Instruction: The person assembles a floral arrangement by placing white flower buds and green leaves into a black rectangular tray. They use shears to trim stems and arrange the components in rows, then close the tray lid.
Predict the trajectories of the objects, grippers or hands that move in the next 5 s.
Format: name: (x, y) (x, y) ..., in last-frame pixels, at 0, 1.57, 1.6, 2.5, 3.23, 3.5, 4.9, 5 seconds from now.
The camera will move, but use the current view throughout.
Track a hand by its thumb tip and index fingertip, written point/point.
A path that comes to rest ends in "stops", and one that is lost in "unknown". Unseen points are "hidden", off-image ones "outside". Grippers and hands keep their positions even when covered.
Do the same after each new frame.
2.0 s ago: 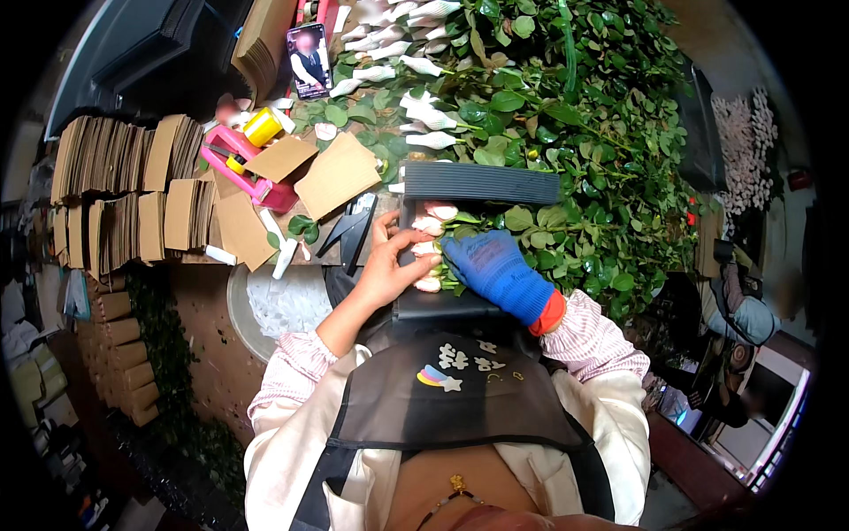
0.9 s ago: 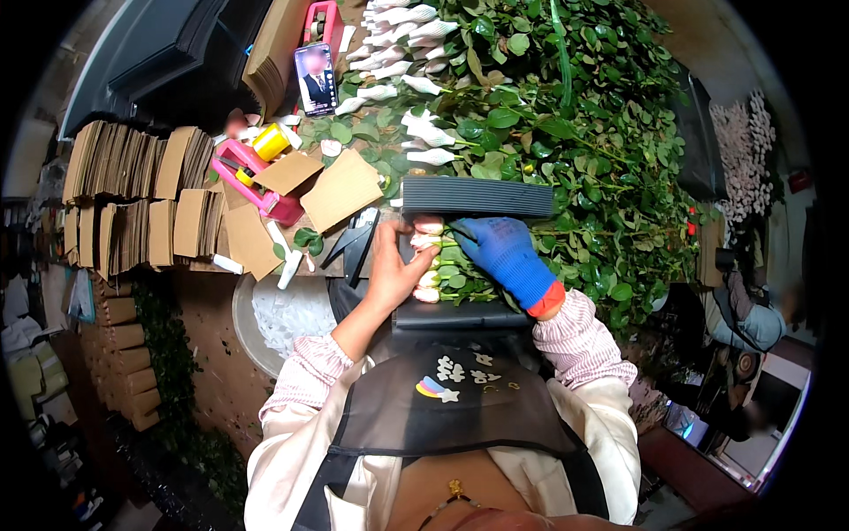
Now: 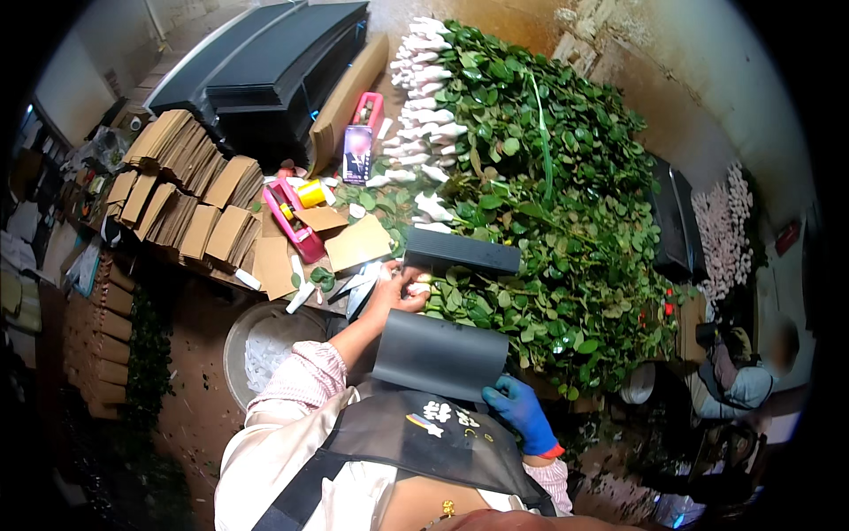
black corrugated wrapping sheet: (446, 335) (452, 308) (451, 308) (462, 307) stops
brown cardboard divider: (359, 243) (363, 244) (364, 244) (427, 307) stops
green plastic tie strap: (545, 139) (545, 139) (545, 139) (545, 139) (566, 137) (545, 136) (544, 122) (545, 128)
large bundle of leafy roses: (524, 119) (524, 119) (524, 119) (524, 119) (524, 119) (539, 62) (521, 80) (504, 80)
left hand: (424, 297)/(421, 276) (454, 333)/(466, 293) (453, 332)/(465, 293) (404, 305)/(416, 292) (422, 324)/(435, 316) (397, 306)/(418, 293) (420, 187)/(428, 166) (415, 199)/(422, 178)
right hand: (487, 390)/(489, 393) (357, 264)/(351, 248) (358, 266)/(352, 254) (444, 303)/(454, 307) (556, 92)/(558, 97) (533, 86)/(531, 93) (532, 166)/(537, 170) (532, 170)/(536, 172)

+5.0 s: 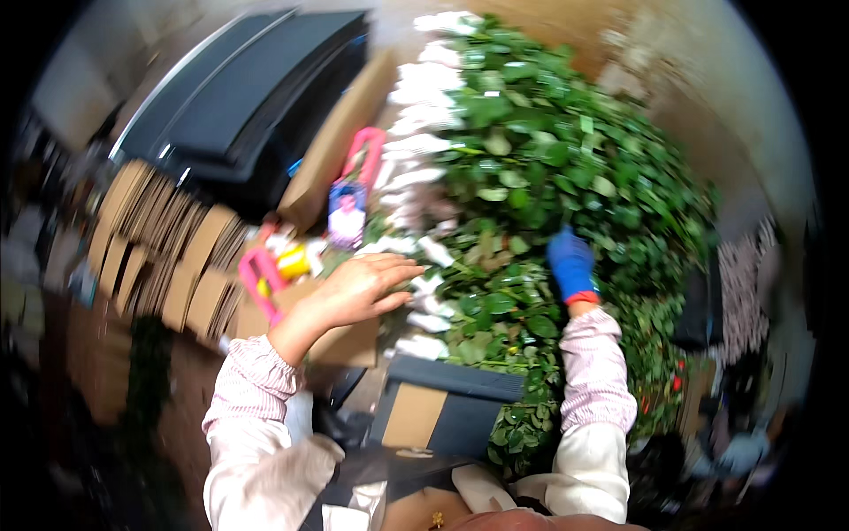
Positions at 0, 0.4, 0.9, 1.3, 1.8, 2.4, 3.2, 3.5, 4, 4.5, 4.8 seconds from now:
green plastic tie strap: (582, 187) (585, 227) (574, 254) (556, 220) (532, 227) (521, 232) (550, 226) (552, 234) (528, 268) (564, 265) (312, 336)
large bundle of leafy roses: (544, 139) (568, 155) (593, 177) (582, 176) (579, 168) (568, 167) (567, 152) (561, 149) (572, 157) stops
red and yellow handled shears: (654, 416) (654, 416) (654, 416) (654, 416) (635, 388) (633, 390) (640, 215) (641, 218) (614, 207) (611, 252) (580, 303)
left hand: (410, 299)/(421, 270) (386, 393)/(396, 373) (496, 441)/(520, 416) (543, 249)/(544, 264) (518, 283)/(509, 279) (511, 292)/(503, 293) (519, 305)/(516, 302) (520, 316)/(516, 314) (513, 327)/(510, 325) (525, 341)/(515, 346) (125, 411)/(133, 409)
right hand: (560, 237)/(564, 237) (579, 259)/(590, 240) (576, 312)/(574, 298) (591, 366)/(593, 348) (638, 394)/(639, 395) (627, 400)/(640, 395) (625, 229)/(646, 215) (634, 232)/(646, 213) (615, 220)/(634, 208) (616, 259)/(618, 256) (585, 310)/(589, 305)

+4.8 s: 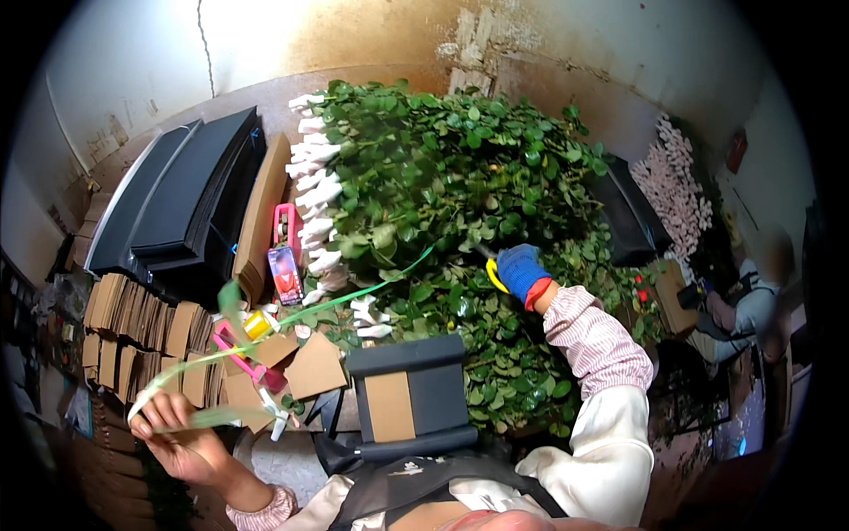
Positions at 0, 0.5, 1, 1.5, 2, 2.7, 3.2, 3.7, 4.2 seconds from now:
green plastic tie strap: (272, 329) (297, 430) hidden hidden hidden hidden hidden hidden hidden
red and yellow handled shears: (492, 267) (586, 279) (592, 290) stops
long-stemmed pale rose: hidden hidden hidden hidden (411, 236) (480, 253) (497, 346) (466, 411) (474, 417)
white mesh bud sleeve: hidden hidden hidden hidden (323, 293) (411, 232) (427, 391) (363, 442) (393, 432)
left hand: (150, 428)/(156, 425) (192, 480)/(201, 483) (322, 428)/(316, 437) (409, 426)/(408, 413) (404, 424)/(408, 412) (398, 426)/(403, 413) (401, 438)/(399, 403) (396, 439)/(390, 394) (396, 441)/(398, 417)
right hand: (504, 272)/(508, 268) (581, 282)/(592, 280) (596, 257)/(603, 250) (433, 177)/(431, 165) (490, 212)/(474, 190) (506, 261)/(495, 250) (555, 323)/(536, 313) (510, 402)/(493, 394) (508, 416)/(501, 413)

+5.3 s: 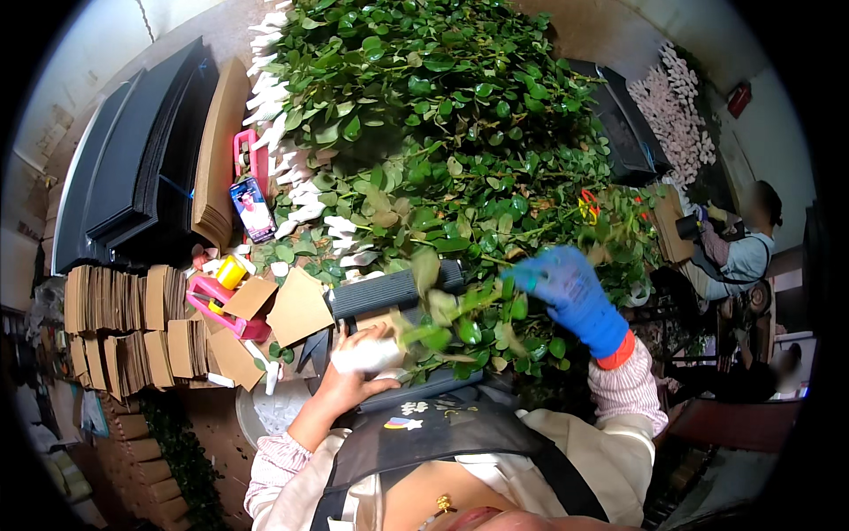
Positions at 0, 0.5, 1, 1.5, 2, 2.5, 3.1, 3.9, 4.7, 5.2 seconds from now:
long-stemmed pale rose: (471, 308) (475, 341) (475, 341) (505, 329) (490, 335) (468, 341) stops
long-stemmed pale rose: hidden hidden hidden hidden hidden hidden hidden (483, 305) (467, 324) (467, 324)
long-stemmed pale rose: hidden hidden hidden hidden hidden hidden hidden hidden (418, 169) (484, 306)
white mesh bud sleeve: (367, 356) hidden hidden hidden hidden hidden hidden hidden hidden (391, 359)
left hand: (397, 384)/(388, 334) (393, 387)/(398, 351) (395, 386)/(395, 360) (391, 386)/(394, 358) (394, 387)/(396, 356) (396, 385)/(398, 356) (391, 372)/(396, 362) (390, 365)/(383, 338) (388, 352)/(387, 342) (387, 349)/(367, 316)
right hand: (540, 287)/(510, 279) (497, 286)/(491, 256) (526, 232)/(516, 205) (525, 327)/(517, 312) (516, 331)/(514, 316) (487, 230)/(485, 212) (468, 173)/(461, 163) (567, 277)/(547, 264) (442, 158)/(422, 147) (526, 301)/(505, 291)

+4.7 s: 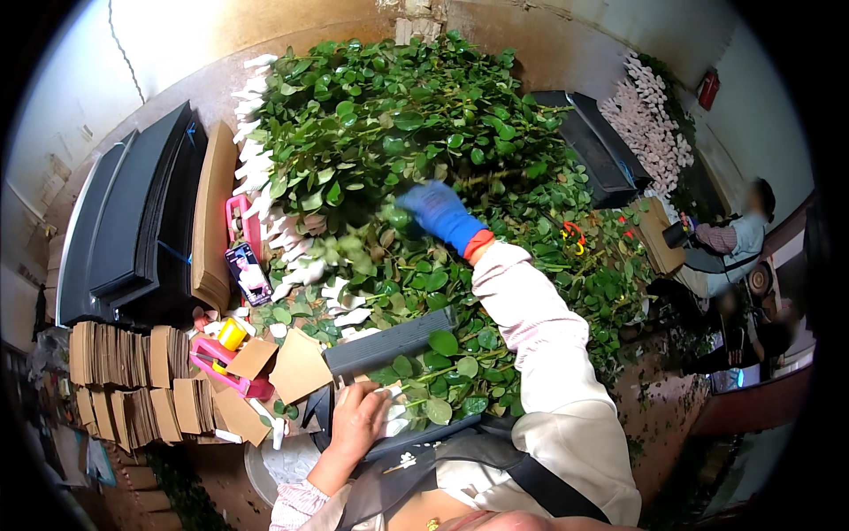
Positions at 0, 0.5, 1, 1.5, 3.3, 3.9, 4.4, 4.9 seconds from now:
long-stemmed pale rose: (464, 390) (464, 390) (464, 390) (464, 390) (464, 390) (464, 390) (464, 390) (446, 381)
long-stemmed pale rose: (467, 366) (467, 366) (467, 366) (467, 366) (467, 366) (467, 366) (437, 363) (430, 373)
long-stemmed pale rose: (391, 228) (472, 348) (449, 351) stops
long-stemmed pale rose: hidden hidden (420, 214) (448, 200) (409, 367) (419, 361) stops
white mesh bud sleeve: hidden hidden hidden (378, 215) (373, 372) (354, 386) (334, 416) hidden
left hand: (385, 405)/(383, 395) (384, 402)/(361, 374) (384, 404)/(372, 376) (386, 400)/(371, 374) (358, 377)/(356, 388) (332, 393)/(334, 399) (343, 405)/(343, 412) (351, 419)/(350, 427)
right hand: (412, 214)/(392, 207) (512, 338)/(489, 332) (422, 225)/(410, 212) (515, 203)/(491, 180) (418, 360)/(423, 349) (416, 368)/(422, 351) (422, 379)/(425, 346) (423, 396)/(419, 349)

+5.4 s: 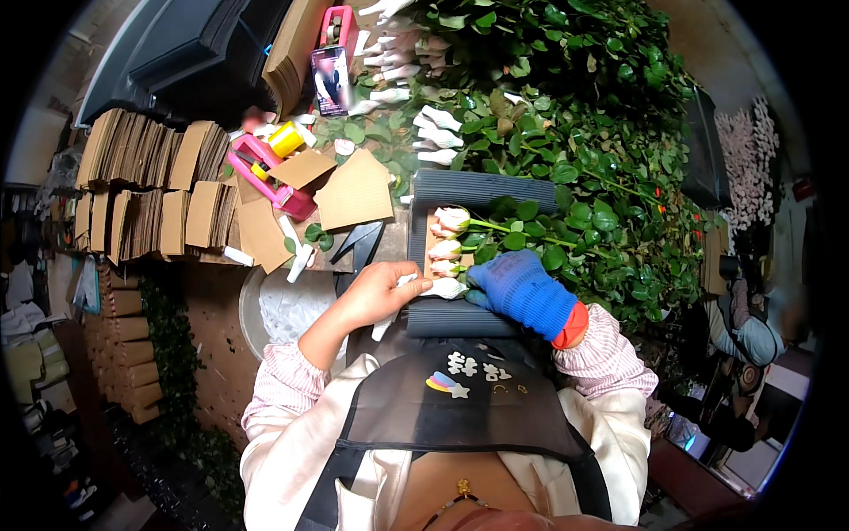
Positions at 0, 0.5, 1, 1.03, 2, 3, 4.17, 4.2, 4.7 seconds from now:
brown cardboard divider: (354, 192) (354, 192) (354, 192) (354, 192) (354, 192) (354, 192) (358, 190) (358, 189) (493, 246)
left hand: (429, 287)/(418, 289) (357, 299)/(354, 275) (422, 291)/(427, 232) (423, 292)/(428, 232) (447, 284)/(432, 241) (450, 255)/(434, 227) (348, 216)/(345, 177) (348, 217)/(344, 176) (441, 284)/(431, 246)
right hand: (468, 298)/(478, 285) (476, 292)/(476, 291) (477, 296)/(477, 292) (477, 296)/(477, 293) (467, 276)/(476, 263) (470, 253)/(472, 237) (492, 262)/(487, 233) (493, 262)/(488, 234) (509, 256)/(501, 251)

